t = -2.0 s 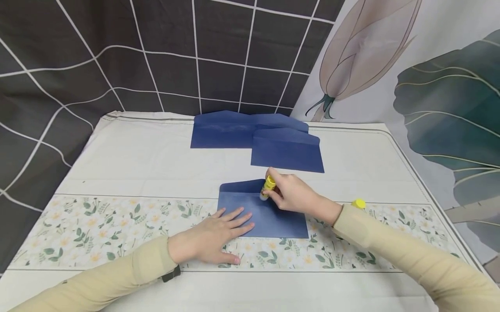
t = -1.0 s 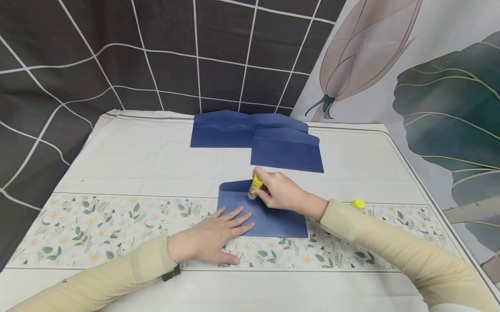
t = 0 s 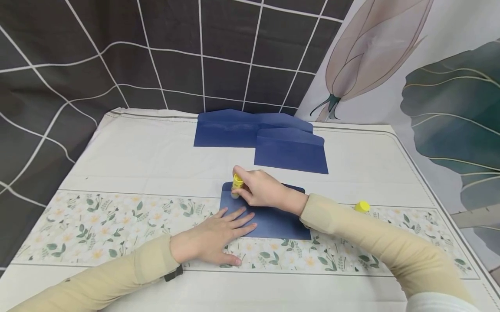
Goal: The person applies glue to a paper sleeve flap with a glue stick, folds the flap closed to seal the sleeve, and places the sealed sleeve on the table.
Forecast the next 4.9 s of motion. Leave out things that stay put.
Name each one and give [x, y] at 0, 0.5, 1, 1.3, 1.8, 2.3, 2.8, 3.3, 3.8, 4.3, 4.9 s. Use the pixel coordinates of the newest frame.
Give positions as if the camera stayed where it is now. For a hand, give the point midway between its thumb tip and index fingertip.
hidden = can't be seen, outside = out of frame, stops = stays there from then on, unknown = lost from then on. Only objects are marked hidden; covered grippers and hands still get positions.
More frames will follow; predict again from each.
yellow glue stick: [237, 185] [226, 184] [224, 184] [226, 186] [238, 188] [249, 190] [260, 191] [280, 190] [297, 193] [308, 195] [316, 196]
right hand: [236, 186] [224, 185] [223, 187] [225, 188] [238, 190] [249, 191] [260, 191] [280, 190] [298, 192] [311, 194] [319, 198]

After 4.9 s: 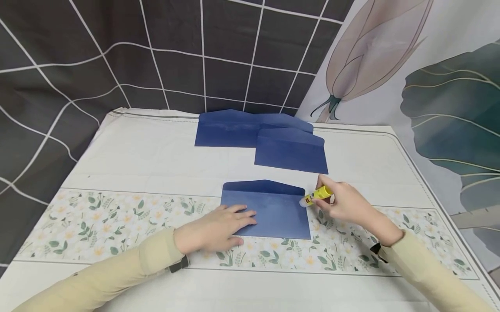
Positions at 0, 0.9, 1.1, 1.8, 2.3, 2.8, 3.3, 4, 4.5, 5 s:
yellow glue stick: [316, 196] [299, 169] [292, 166] [280, 172] [276, 179] [273, 183] [272, 186] [271, 189] [270, 190] [280, 189]
left hand: [254, 233] [258, 201] [258, 196] [255, 201] [258, 210] [265, 216] [268, 220] [269, 223] [267, 224] [257, 222]
right hand: [319, 198] [303, 171] [295, 168] [283, 173] [280, 181] [277, 185] [277, 187] [276, 189] [275, 190] [284, 190]

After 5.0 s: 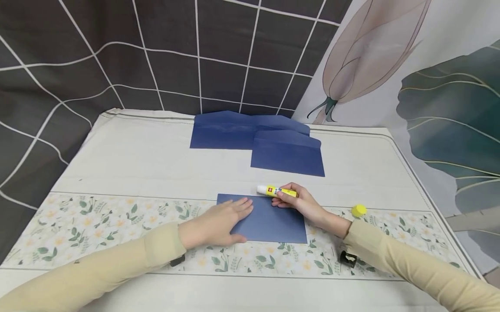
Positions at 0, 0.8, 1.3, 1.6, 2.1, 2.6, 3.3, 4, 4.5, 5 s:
yellow glue stick: [277, 192] [278, 191] [278, 191] [282, 192] [283, 192] [282, 193] [291, 190] [298, 187] [303, 191] [307, 198]
blue paper envelope: [260, 218] [260, 219] [260, 218] [261, 218] [260, 218] [260, 219] [261, 220] [256, 215] [220, 203] [181, 199]
left hand: [253, 225] [236, 223] [234, 222] [233, 222] [233, 222] [230, 220] [231, 213] [226, 206] [186, 188] [145, 188]
right hand: [281, 193] [282, 192] [282, 193] [286, 194] [288, 193] [287, 195] [297, 192] [303, 189] [309, 193] [313, 201]

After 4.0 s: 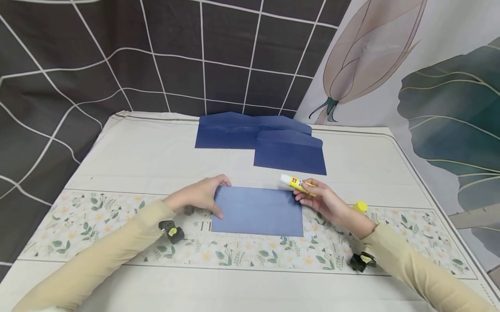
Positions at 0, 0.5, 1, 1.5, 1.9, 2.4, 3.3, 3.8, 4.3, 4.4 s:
yellow glue stick: [299, 185] [304, 188] [308, 195] [313, 202] [315, 202] [312, 201] [304, 203] stops
blue paper envelope: [258, 211] [223, 199] [186, 196] [164, 201] stops
left hand: [230, 203] [191, 185] [152, 185] [128, 190] [135, 185] [189, 154] [259, 137] [268, 132] [264, 133] [264, 134]
right hand: [304, 186] [310, 190] [314, 197] [319, 205] [321, 206] [318, 205] [311, 207] stops

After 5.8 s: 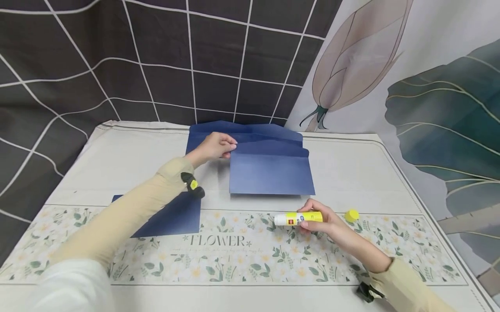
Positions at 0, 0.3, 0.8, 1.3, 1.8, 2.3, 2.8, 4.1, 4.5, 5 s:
yellow glue stick: [298, 218] [300, 222] [298, 224] [296, 224] [297, 223] [294, 221] [292, 219] [301, 206] stops
blue paper envelope: [271, 170] [261, 187] [256, 216] [257, 222] stops
left hand: [239, 146] [227, 161] [221, 186] [223, 194] [224, 195] [231, 212] [244, 252] [242, 263] unknown
right hand: [304, 221] [307, 224] [305, 226] [303, 226] [303, 225] [302, 224] [299, 222] [302, 207] stops

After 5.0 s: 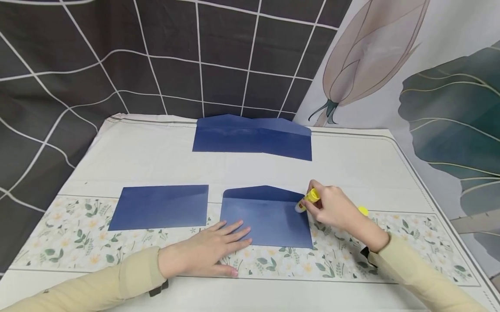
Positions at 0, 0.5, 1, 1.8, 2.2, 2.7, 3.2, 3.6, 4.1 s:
yellow glue stick: [309, 200] [304, 199] [306, 196] [298, 196] [289, 196] [283, 194] [278, 194] [273, 193] [264, 193]
right hand: [309, 202] [305, 202] [307, 199] [299, 198] [290, 198] [283, 196] [278, 196] [274, 195] [264, 195]

